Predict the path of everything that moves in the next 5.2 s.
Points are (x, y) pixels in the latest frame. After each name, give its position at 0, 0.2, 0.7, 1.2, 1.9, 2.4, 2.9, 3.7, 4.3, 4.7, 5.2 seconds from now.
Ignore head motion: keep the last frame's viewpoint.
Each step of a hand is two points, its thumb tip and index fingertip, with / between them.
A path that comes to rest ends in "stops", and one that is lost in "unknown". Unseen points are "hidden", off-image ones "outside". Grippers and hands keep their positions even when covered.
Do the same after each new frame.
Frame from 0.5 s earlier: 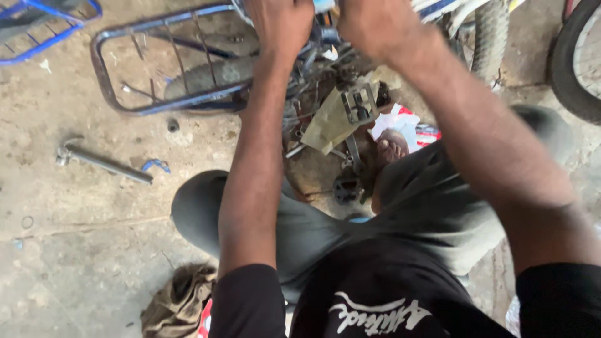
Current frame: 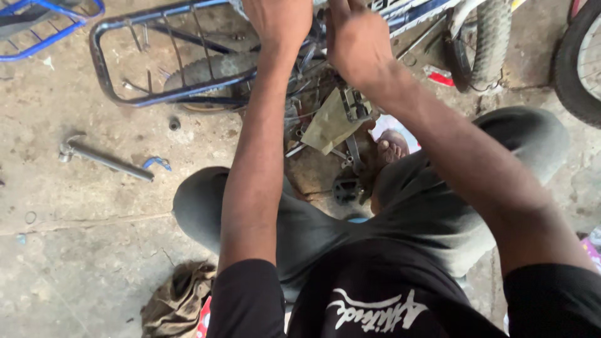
bubble-wrapped blue bicycle saddle: hidden hidden (311, 10) (265, 4) (248, 113) (236, 114) (225, 122) (256, 124) (255, 120) (237, 118) (251, 125)
silver ring spanner: hidden (335, 18) (321, 42) (332, 115) (312, 192) (302, 196) (297, 189) (308, 180) (316, 174) (313, 190) (318, 157)
dark blue Harrier bicycle: hidden (346, 47) (331, 82) (337, 92) (337, 85) stops
right hand: (326, 20)/(327, 4) (333, 29)/(331, 32) (322, 50)/(323, 43) (320, 85)/(318, 90) (298, 160)/(287, 171) (288, 163)/(283, 170) (286, 169)/(282, 183) (308, 152)/(316, 153) (304, 166)/(314, 174) (310, 171)/(299, 192) (319, 154)/(314, 157)

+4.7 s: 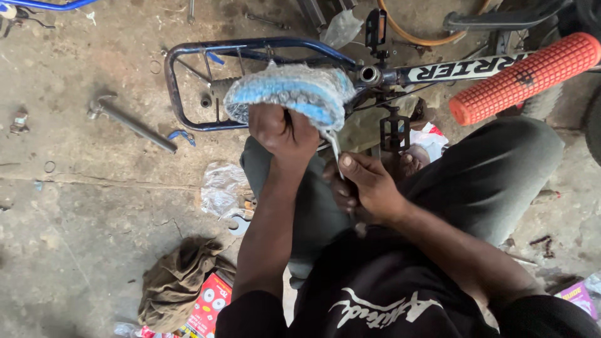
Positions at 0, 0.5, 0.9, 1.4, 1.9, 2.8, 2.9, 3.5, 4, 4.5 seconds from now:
bubble-wrapped blue bicycle saddle: (291, 94) (301, 103) (293, 93) (291, 97) (294, 103) (287, 96) (288, 93) (287, 96) (291, 90) (285, 91)
silver ring spanner: (344, 177) (350, 146) (338, 179) (353, 147) (339, 175) (331, 178) (328, 188) (333, 195) (337, 202) (346, 146)
left hand: (290, 97)/(293, 104) (283, 92)/(285, 101) (289, 97)/(290, 103) (290, 100)/(286, 123) (276, 95)/(278, 116) (282, 99)/(284, 113) (291, 103)/(292, 99) (293, 102)/(295, 111) (301, 97)/(301, 95) (265, 85)/(275, 110)
right hand: (345, 158)/(329, 176) (352, 144)/(344, 146) (337, 158)/(320, 172) (345, 136)/(345, 150) (334, 158)/(327, 176) (338, 147)/(320, 167) (339, 145)/(322, 163) (349, 126)/(344, 145) (345, 133)/(329, 152) (346, 134)/(340, 141)

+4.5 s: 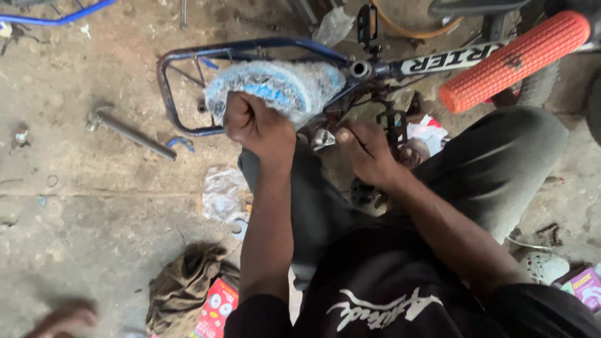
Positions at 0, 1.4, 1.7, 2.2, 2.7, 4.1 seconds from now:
bubble-wrapped blue bicycle saddle: (274, 90) (289, 100) (298, 103) (330, 83) (319, 87) (319, 77)
left hand: (253, 85)/(265, 110) (246, 83)/(257, 107) (271, 92)/(280, 106) (315, 115)/(292, 83) (337, 172)/(318, 161) (343, 158)/(343, 146)
right hand: (339, 130)/(334, 137) (331, 153)/(333, 129) (334, 143)/(329, 88) (337, 134)/(335, 111) (342, 130)/(336, 113) (353, 137)/(339, 108)

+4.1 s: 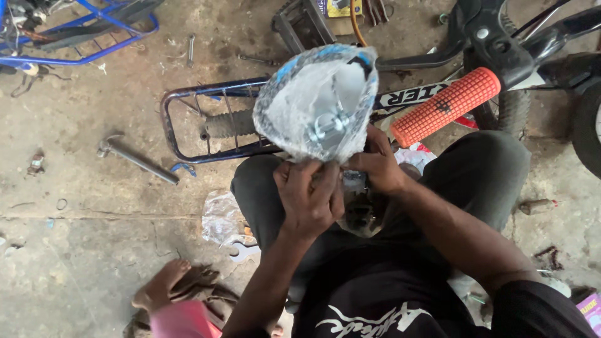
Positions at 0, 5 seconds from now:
bubble-wrapped blue bicycle saddle: (317, 103) (354, 40)
left hand: (337, 173)/(337, 162) (328, 15)/(346, 27)
right hand: (347, 156)/(335, 131) (331, 36)/(341, 22)

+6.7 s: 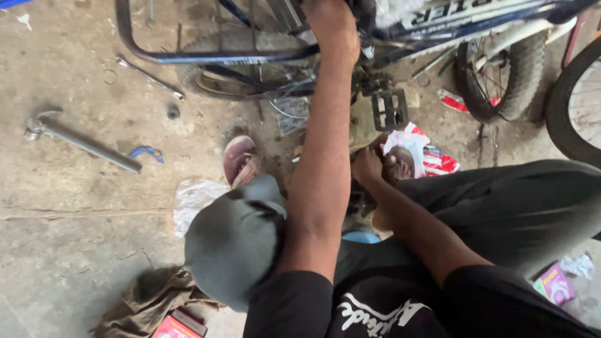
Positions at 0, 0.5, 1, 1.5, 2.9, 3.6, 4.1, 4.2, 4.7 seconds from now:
bubble-wrapped blue bicycle saddle: hidden (414, 4) (421, 1) outside outside outside outside outside outside
large dark flat wrench: hidden hidden (465, 81) (526, 133) (527, 111) outside outside stops
right hand: (348, 159)/(365, 144) (353, 173)/(354, 169) (452, 116)/(428, 105) (424, 96)/(415, 104) (422, 92)/(419, 59) (494, 15)/outside outside outside outside

